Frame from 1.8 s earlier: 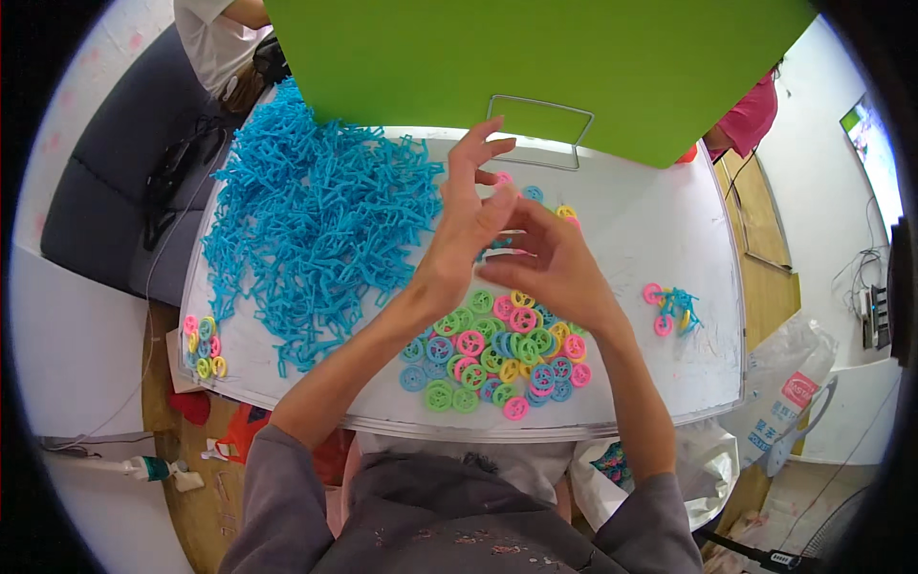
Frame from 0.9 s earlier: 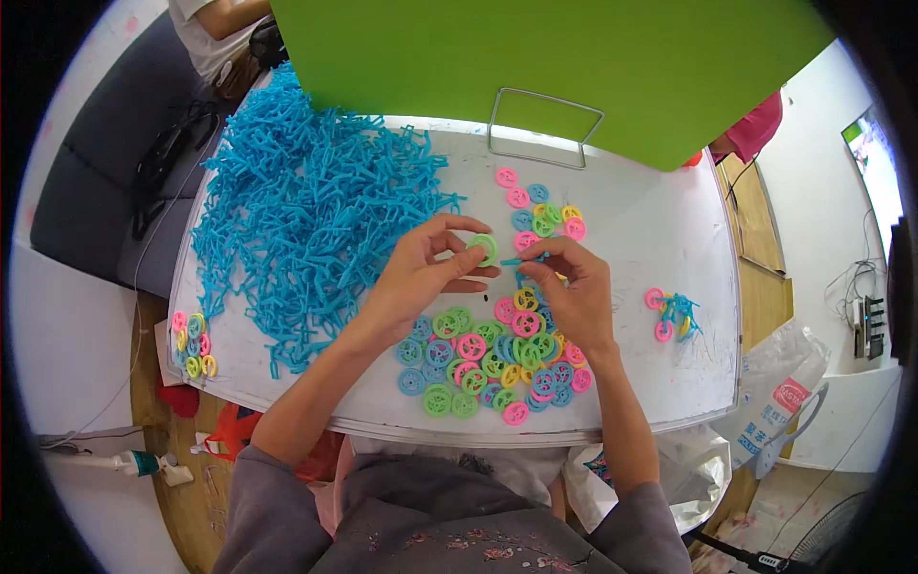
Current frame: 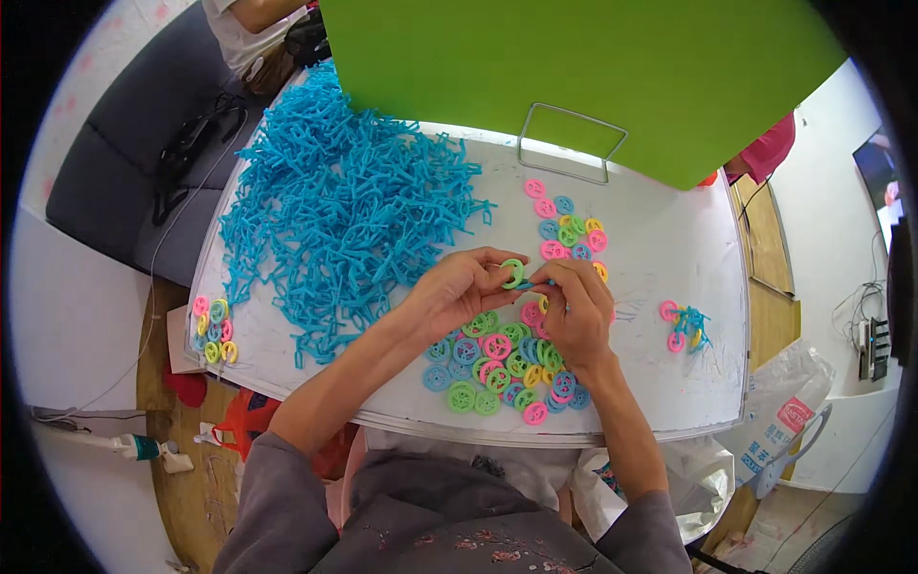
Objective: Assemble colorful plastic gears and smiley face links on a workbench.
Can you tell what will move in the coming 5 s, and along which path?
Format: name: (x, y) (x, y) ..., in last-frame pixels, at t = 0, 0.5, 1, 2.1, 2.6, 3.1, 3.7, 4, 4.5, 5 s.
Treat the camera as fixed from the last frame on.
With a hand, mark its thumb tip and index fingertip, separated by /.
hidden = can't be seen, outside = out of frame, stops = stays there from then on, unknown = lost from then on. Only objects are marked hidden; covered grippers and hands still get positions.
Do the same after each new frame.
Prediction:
blue plastic bike frame: (536, 284) (527, 284) (544, 272) (546, 275) (550, 271) (544, 269) (543, 272) (543, 271) (542, 274) (546, 289)
left hand: (505, 278)/(519, 258) (499, 272)/(511, 258) (515, 260)/(517, 255) stops
right hand: (550, 280)/(542, 275) (540, 281)/(533, 274) (543, 274)/(547, 267) (544, 274)/(548, 271) (545, 274)/(548, 264) (540, 275)/(541, 265) (531, 275)/(534, 276) (529, 275)/(531, 278) (530, 273)/(531, 273) (543, 287)/(538, 273)

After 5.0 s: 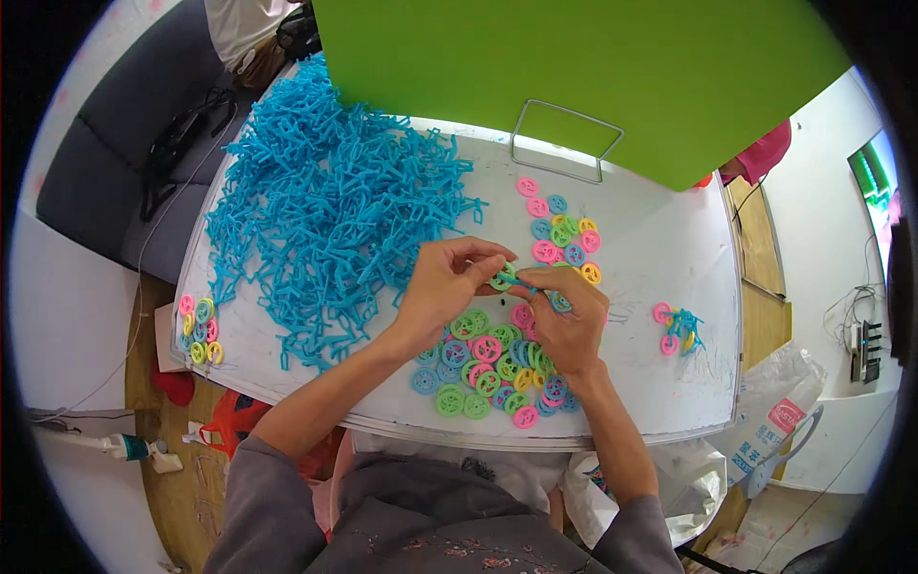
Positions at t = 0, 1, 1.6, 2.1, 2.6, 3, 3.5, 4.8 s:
blue plastic bike frame: (538, 290) (579, 266) (557, 270) (549, 279) (536, 289) (541, 277) (544, 273) (677, 312)
green plastic wheel: (502, 276) hidden hidden hidden hidden hidden (540, 309) (679, 330)
green plastic wheel: hidden hidden (486, 273) (508, 263) (497, 269) (514, 270) (517, 272) (666, 298)
left hand: (500, 261)/(510, 256) (495, 297)/(497, 280) (483, 290)/(478, 279) (506, 263)/(511, 260) (499, 262)/(501, 259) (501, 260)/(513, 255) (499, 263)/(515, 256) (420, 222)/(428, 197)
right hand: (535, 288)/(530, 274) (561, 276)/(564, 258) (549, 276)/(553, 263) (534, 289)/(540, 274) (528, 296)/(528, 281) (528, 286)/(530, 273) (531, 280)/(525, 275) (683, 304)/(685, 294)

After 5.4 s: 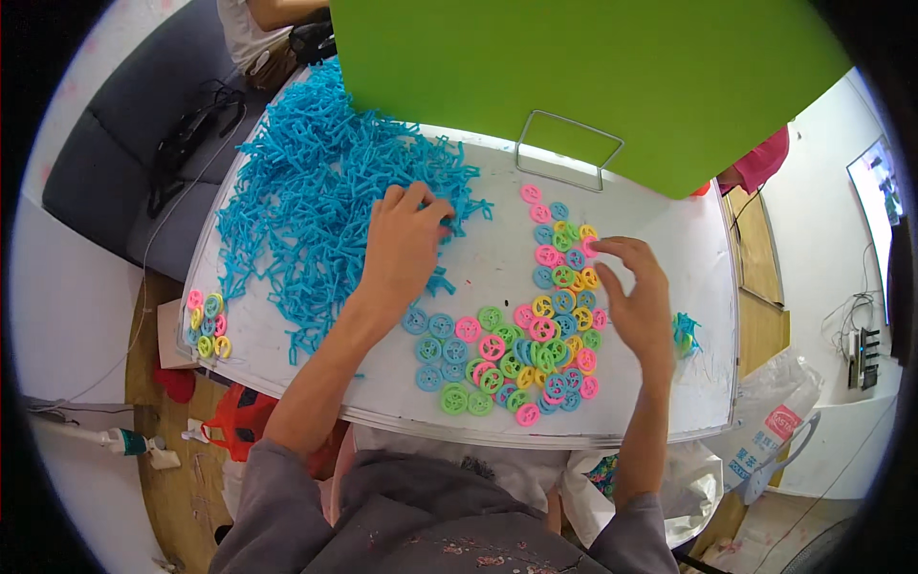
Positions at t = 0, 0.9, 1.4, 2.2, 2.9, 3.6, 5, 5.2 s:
blue plastic bike frame: hidden (556, 237) (542, 237) (519, 237) (525, 256) stops
green plastic wheel: hidden (492, 316) (486, 277) (484, 228) (499, 247) (499, 251) (501, 249) (509, 249)
blue plastic bike frame: hidden (492, 261) (495, 290) stops
left hand: (438, 233)/(444, 218) (504, 280)/(508, 255) (482, 285)/(482, 269) (484, 229)/(481, 223) (490, 247)/(498, 245) (500, 250)/(497, 247) (501, 248)/(509, 234) (500, 246)/(510, 233)
right hand: (606, 266)/(603, 243) (558, 247)/(555, 251) (557, 254)/(562, 258) (533, 247)/(534, 236) (519, 269)/(521, 245) (524, 264)/(523, 253) (524, 257)/(525, 243) (525, 263)/(532, 242)

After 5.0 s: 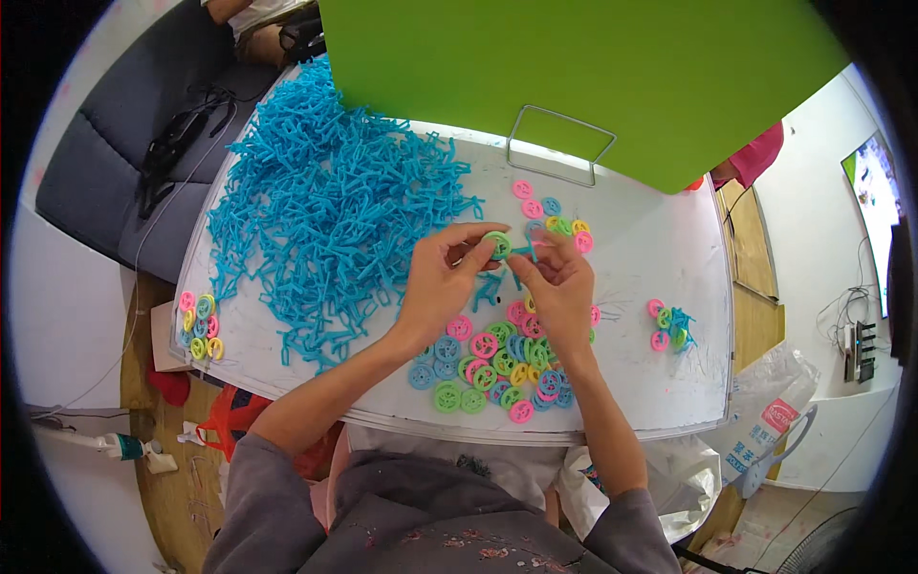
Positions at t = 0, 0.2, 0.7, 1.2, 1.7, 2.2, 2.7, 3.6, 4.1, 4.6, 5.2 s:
blue plastic bike frame: (525, 251) (527, 253) (529, 255) (524, 261) (534, 270) (528, 274) (548, 239) (533, 261) (529, 259) stops
green plastic wheel: (495, 245) (502, 246) (497, 246) (493, 246) (504, 255) (525, 265) (554, 255) (561, 271) (555, 278) (532, 288) (527, 294)
left hand: (495, 245)/(503, 231) (493, 243)/(504, 229) (489, 244)/(495, 236) (487, 243)/(491, 236) (484, 251)/(495, 245) (517, 254)/(527, 257) (489, 328)/(487, 317) (490, 250)/(495, 246) stops
right hand: (518, 254)/(519, 239) (519, 260)/(526, 239) (514, 258)/(511, 254) (512, 261)/(510, 256) (527, 269)/(523, 253) (533, 286)/(530, 246) (557, 254)/(558, 237) (536, 268)/(537, 253) (525, 267)/(528, 258) (534, 257)/(523, 259) (533, 260)/(523, 268)

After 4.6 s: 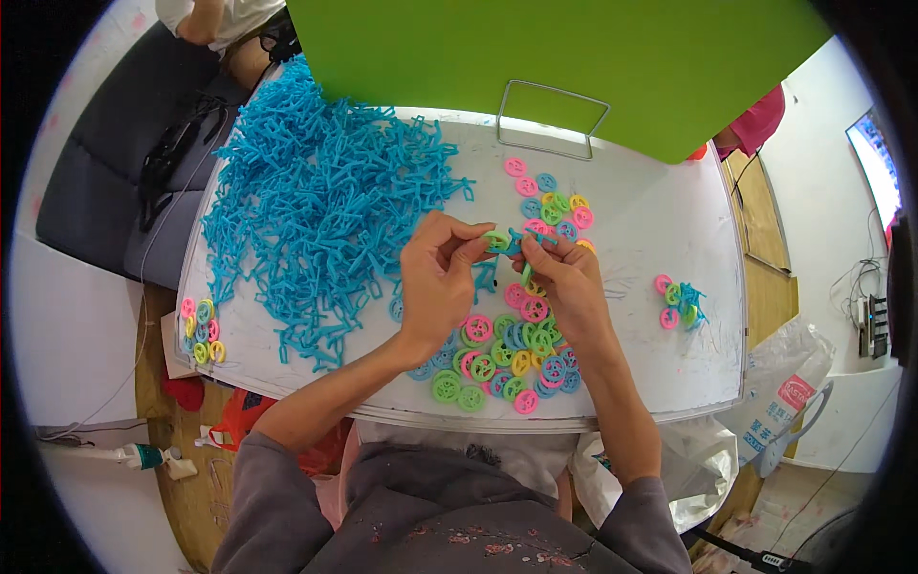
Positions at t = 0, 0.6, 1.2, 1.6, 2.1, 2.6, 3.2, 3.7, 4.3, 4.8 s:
blue plastic bike frame: (522, 243) (519, 243) (525, 235) (534, 243) (532, 267) (693, 291) (692, 299) stops
green plastic wheel: (528, 270) (524, 276) (544, 263) (558, 253) hidden hidden hidden hidden hidden hidden
green plastic wheel: (495, 241) (494, 236) (493, 230) (495, 242) (522, 260) (687, 270) (679, 288) stops
blue plastic bike frame: (485, 274) (485, 274) (485, 274) (485, 274) (470, 272) (458, 271) (546, 231) (547, 245) (525, 253) (530, 250)
pink plastic wheel: (455, 313) (455, 313) (455, 313) (455, 313) (455, 313) (455, 313) (487, 282) (517, 254) (495, 246) (503, 238)
right hand: (528, 237)/(517, 239) (527, 240)/(518, 249) (528, 243)/(532, 234) (540, 251)/(543, 238) (572, 276)/(579, 236) (694, 280)/(698, 264) (549, 242)/(550, 227) (543, 247)/(548, 240) (521, 252)/(525, 250) (527, 247)/(525, 233)

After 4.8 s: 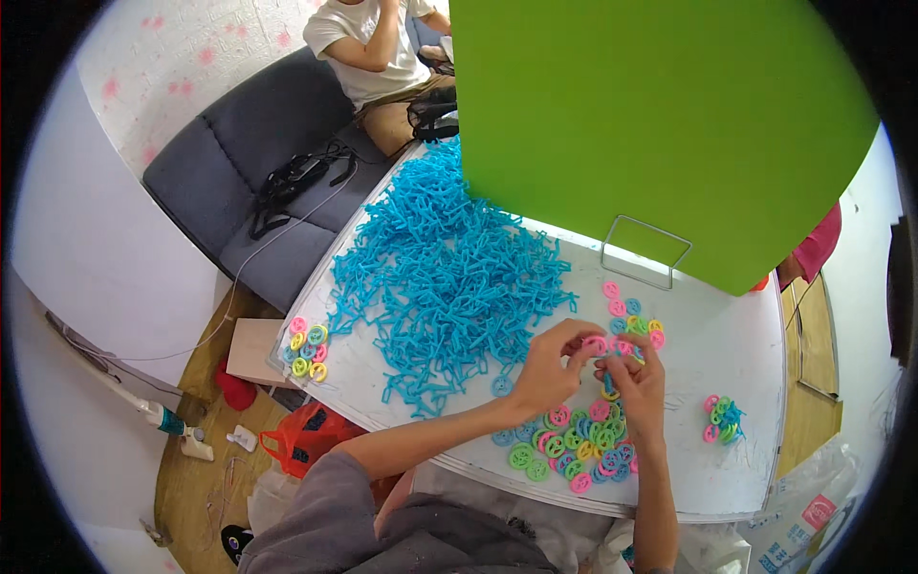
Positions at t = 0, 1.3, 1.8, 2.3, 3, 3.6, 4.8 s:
pink plastic wheel: (595, 346) (588, 351) (585, 352) (613, 361) hidden hidden (606, 389)
pink plastic wheel: (558, 415) (558, 415) (558, 415) (558, 415) (596, 354) (589, 357) (590, 360)
left hand: (595, 350)/(600, 340) (585, 346)/(589, 341) (583, 346)/(588, 342) (602, 375)/(602, 369) (593, 348)/(591, 344) (587, 349)/(587, 349) (581, 354)/(582, 355)
right hand: (610, 356)/(610, 345) (600, 357)/(602, 356) (600, 362)/(607, 355) (621, 373)/(620, 356) (625, 374)/(621, 357) (618, 378)/(610, 363) (606, 373)/(603, 375)

